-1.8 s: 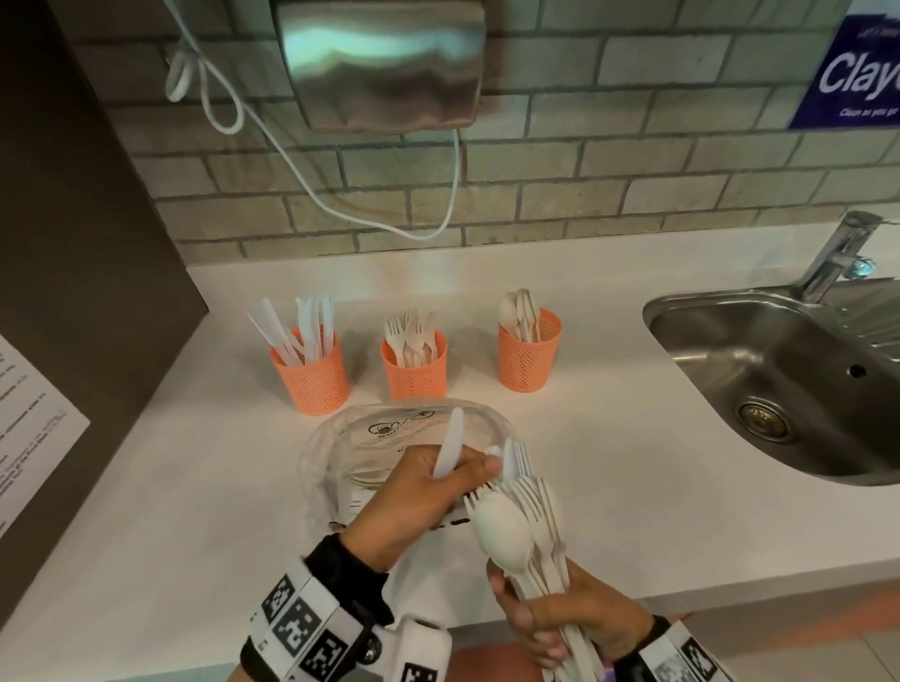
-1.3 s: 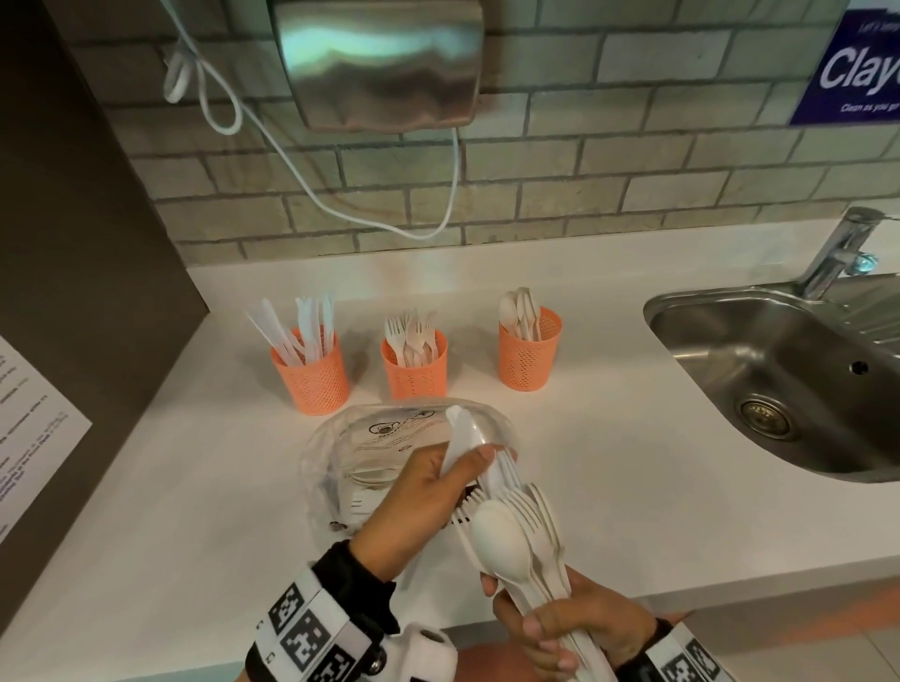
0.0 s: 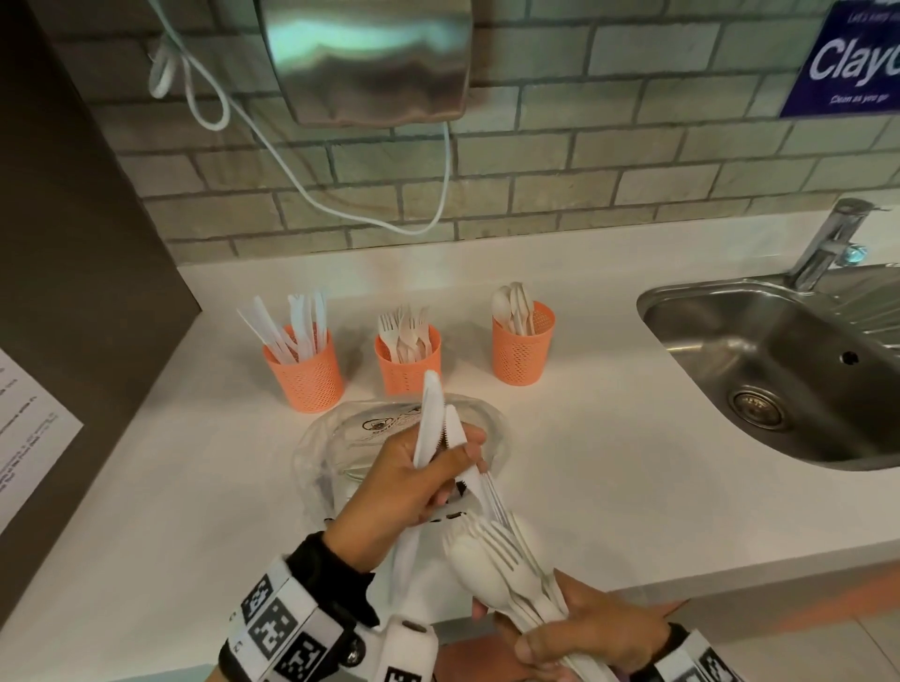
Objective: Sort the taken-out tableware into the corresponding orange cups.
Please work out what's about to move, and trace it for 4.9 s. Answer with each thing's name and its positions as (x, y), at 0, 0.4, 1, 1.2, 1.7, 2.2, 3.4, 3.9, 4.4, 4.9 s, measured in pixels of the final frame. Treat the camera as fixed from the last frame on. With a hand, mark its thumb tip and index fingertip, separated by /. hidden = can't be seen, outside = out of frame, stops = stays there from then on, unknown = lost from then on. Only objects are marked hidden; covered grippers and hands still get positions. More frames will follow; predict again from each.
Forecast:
bunch of white plastic cutlery: (517, 591) (507, 594) (511, 547) (513, 549) (512, 554) (526, 566) (548, 528) (550, 521) (551, 512) (567, 469)
bunch of white plastic knives: (426, 457) (380, 433) (394, 480) (409, 497) (412, 478) (433, 505) (339, 474) (319, 469) (181, 282) (258, 288)
left hand: (475, 443)/(484, 449) (370, 368)/(398, 387) (453, 478)/(458, 484) (463, 490)/(468, 499) (484, 469)/(471, 463) (486, 454)/(499, 436) (315, 412)/(317, 408) (316, 402)/(318, 409) (187, 231)/(196, 220) (264, 249)/(272, 283)
right hand: (501, 634)/(461, 592) (498, 622)/(479, 576) (515, 587)/(497, 555) (521, 588)/(498, 552) (511, 585)/(495, 553) (497, 593)/(477, 542) (558, 534)/(549, 511) unknown

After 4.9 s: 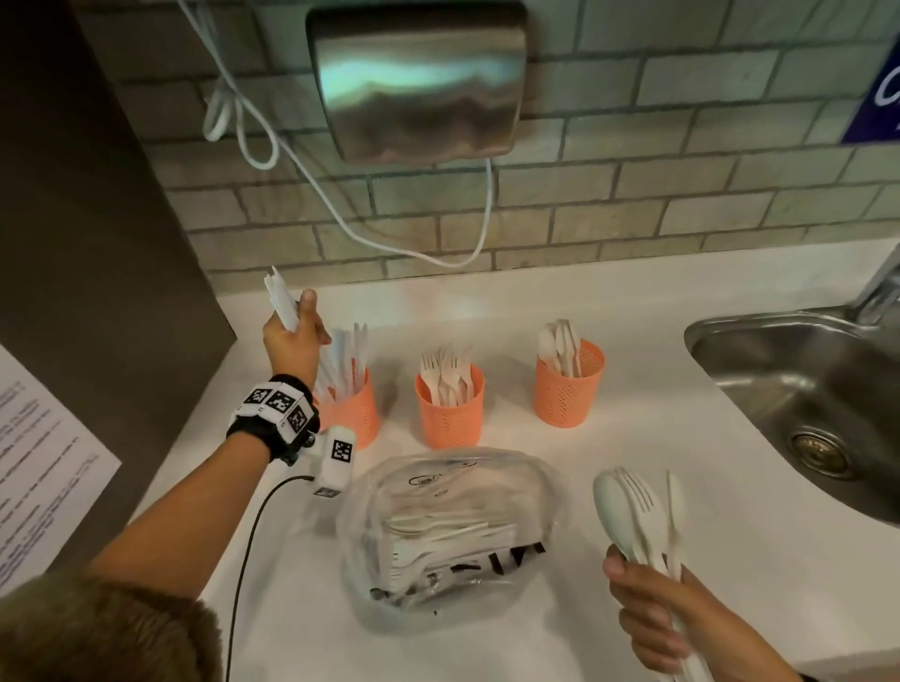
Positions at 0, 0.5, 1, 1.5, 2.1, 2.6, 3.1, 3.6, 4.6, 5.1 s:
bunch of white plastic cutlery: (652, 555) (620, 536) (617, 548) (582, 545) (602, 585) (594, 578) (596, 610) (598, 583) (601, 608) (609, 606)
bunch of white plastic knives: (307, 335) (334, 373) (334, 373) (334, 373) hidden hidden hidden hidden hidden hidden
bunch of white plastic forks: hidden hidden hidden hidden (501, 529) (494, 538) (480, 534) (507, 571) (545, 558) (545, 551)
left hand: (309, 289)/(316, 324) (340, 328)/(330, 310) (336, 313)/(321, 285) (561, 538)/(542, 535) (476, 487)/(491, 494) (593, 565)/(561, 512) (557, 544)/(530, 515) (570, 568)/(579, 552) (597, 551)/(577, 513) (581, 528)/(601, 542)
right hand: (606, 591)/(645, 595) (580, 558)/(608, 575) (560, 592)/(586, 572) (530, 553)/(541, 565) (550, 577)/(554, 593) (544, 590)/(548, 598) (550, 604)/(541, 581) (586, 628)/(601, 491) (584, 649)/(607, 527) (595, 646)/(600, 527)

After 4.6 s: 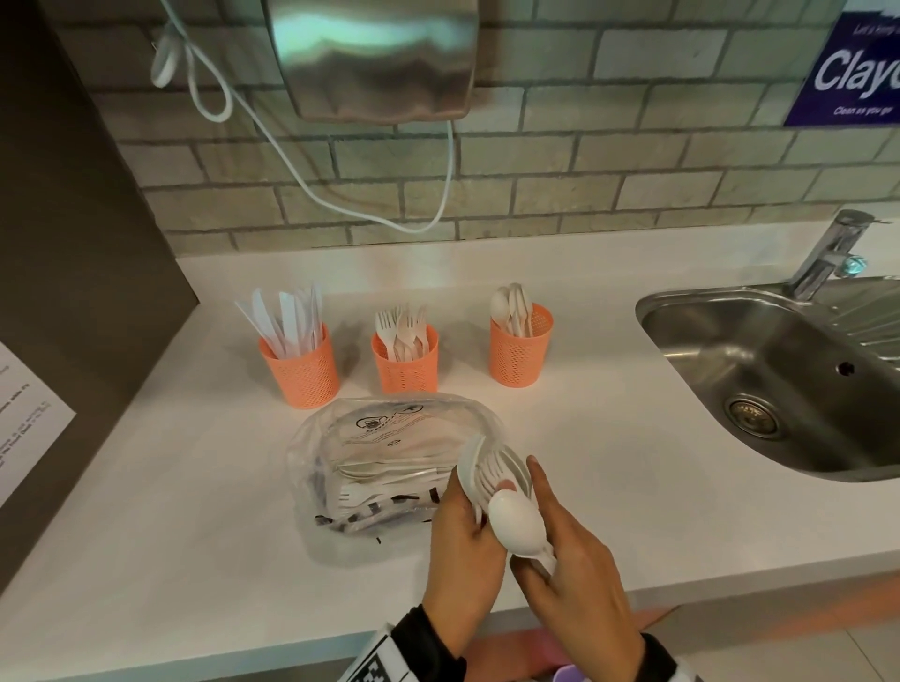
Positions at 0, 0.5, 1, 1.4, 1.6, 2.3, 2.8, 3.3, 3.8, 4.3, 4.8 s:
bunch of white plastic cutlery: (519, 523) (527, 523) (542, 509) (574, 508) (575, 495) (612, 481) (605, 462) (603, 456) (594, 455) (600, 438) hidden
bunch of white plastic forks: (475, 485) (473, 477) (466, 439) (382, 355) (363, 309) (394, 287) (404, 322) (407, 340) hidden hidden hidden
left hand: (517, 475)/(505, 445) (505, 456)/(520, 465) (480, 396)/(498, 426) (406, 292)/(409, 291) (390, 248)/(413, 272) (425, 266)/(410, 279) (430, 330)/(418, 316) (411, 308)/(412, 290) (423, 347)/(408, 288) (426, 292)/(416, 255) unknown
right hand: (504, 559)/(529, 455) (513, 557)/(523, 456) (514, 527)/(505, 499) (599, 456)/(509, 485) (601, 443)/(519, 468) (616, 435)/(565, 450) (613, 409)/(560, 432) (622, 418)/(561, 426) (591, 404)/(551, 424) (585, 403)/(562, 406) unknown

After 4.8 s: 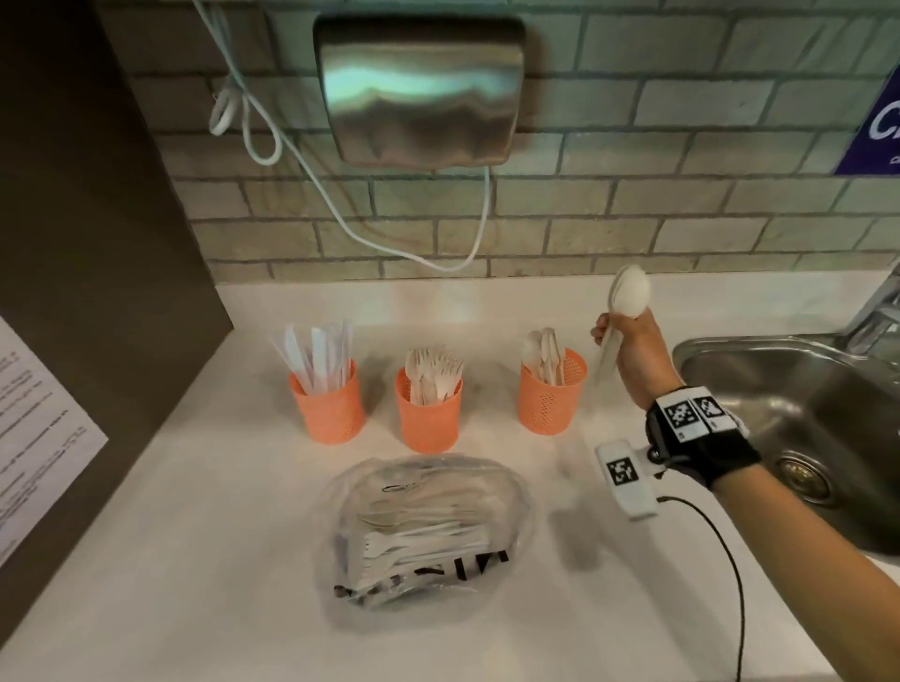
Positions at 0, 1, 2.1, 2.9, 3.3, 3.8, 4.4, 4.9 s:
bunch of white plastic cutlery: (425, 534) (425, 534) (425, 534) hidden hidden hidden (415, 557) (417, 530)
clear plastic bag: (426, 532) (426, 532) (426, 532) hidden hidden hidden (444, 548) (419, 551)

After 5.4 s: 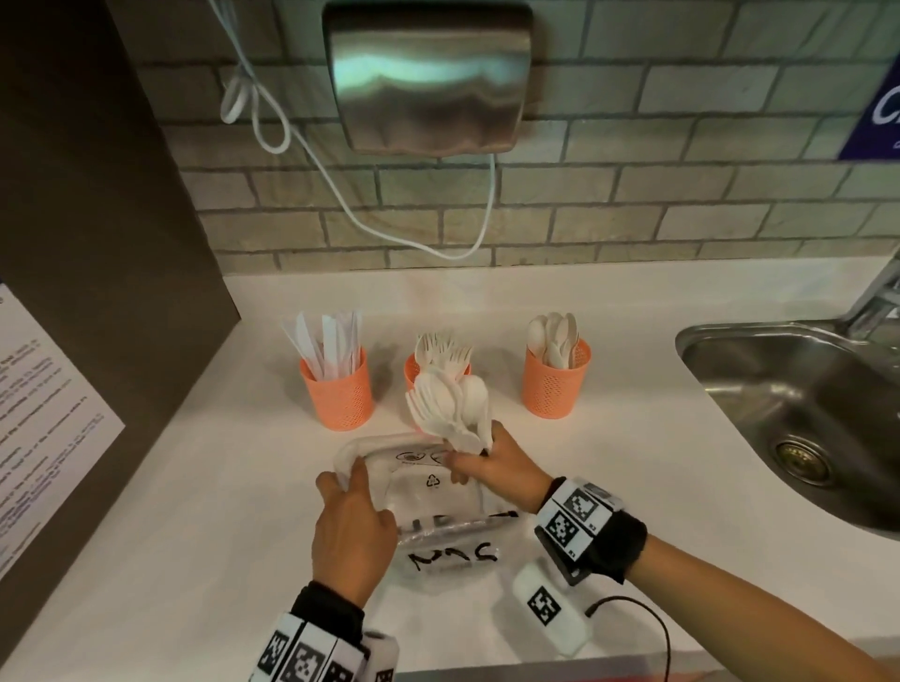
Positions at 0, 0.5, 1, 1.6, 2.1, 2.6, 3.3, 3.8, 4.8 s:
bunch of white plastic cutlery: (458, 422) (552, 413) (566, 457) (572, 470) (559, 518) (574, 523) (539, 504) (545, 472) (532, 476)
white plastic knife: hidden hidden hidden hidden (509, 441) (516, 488) (392, 446) (323, 357) hidden
left hand: (376, 510)/(358, 450) (410, 442)/(421, 428) (519, 484)/(563, 486) (518, 489)/(551, 522) (521, 440)/(532, 460) (499, 434)/(519, 444) (401, 382)/(428, 403) (307, 314)/(327, 307) (313, 359)/(312, 326)
right hand: (434, 458)/(442, 453) (522, 380)/(537, 390) (509, 453)/(528, 465) (535, 492)/(536, 469) (534, 563)/(525, 538) (546, 546)/(534, 538) (514, 527)/(519, 493) (509, 498)/(515, 477) (510, 480)/(491, 478)

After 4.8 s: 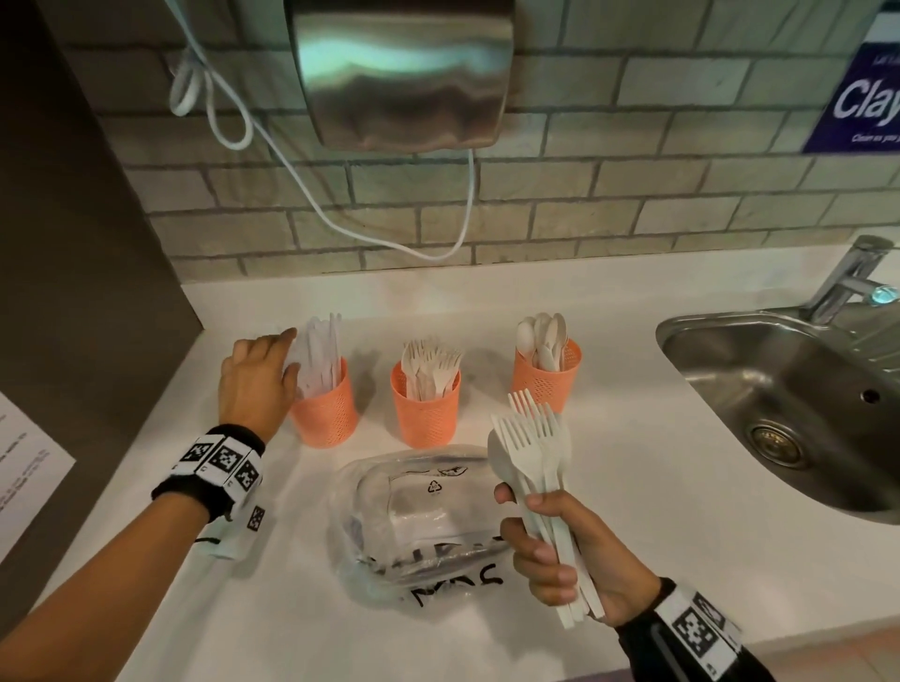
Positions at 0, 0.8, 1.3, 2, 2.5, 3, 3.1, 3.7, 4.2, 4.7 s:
bunch of white plastic cutlery: (546, 499) (558, 529) (560, 557) (571, 551) (569, 559) (591, 550) (595, 549) (568, 558) (570, 587) (570, 623)
bunch of white plastic forks: hidden hidden hidden (519, 531) (515, 513) (506, 513) (514, 512) (497, 514) (426, 497) (484, 471)
left hand: (291, 375)/(287, 339) (516, 506)/(509, 510) (563, 530)/(554, 550) (561, 527)/(556, 533) (529, 514)/(545, 524) (525, 503)/(540, 556) (530, 506)/(551, 539) (527, 514)/(526, 527) (467, 481)/(472, 501) (533, 487)/(527, 493)
right hand: (524, 507)/(499, 502) (536, 508)/(526, 551) (508, 566)/(500, 552) (558, 531)/(522, 522) (537, 546)/(523, 514) (548, 536)/(550, 544) (553, 535)/(556, 545) (529, 557)/(521, 538) (544, 554)/(534, 585) (549, 601)/(549, 648)

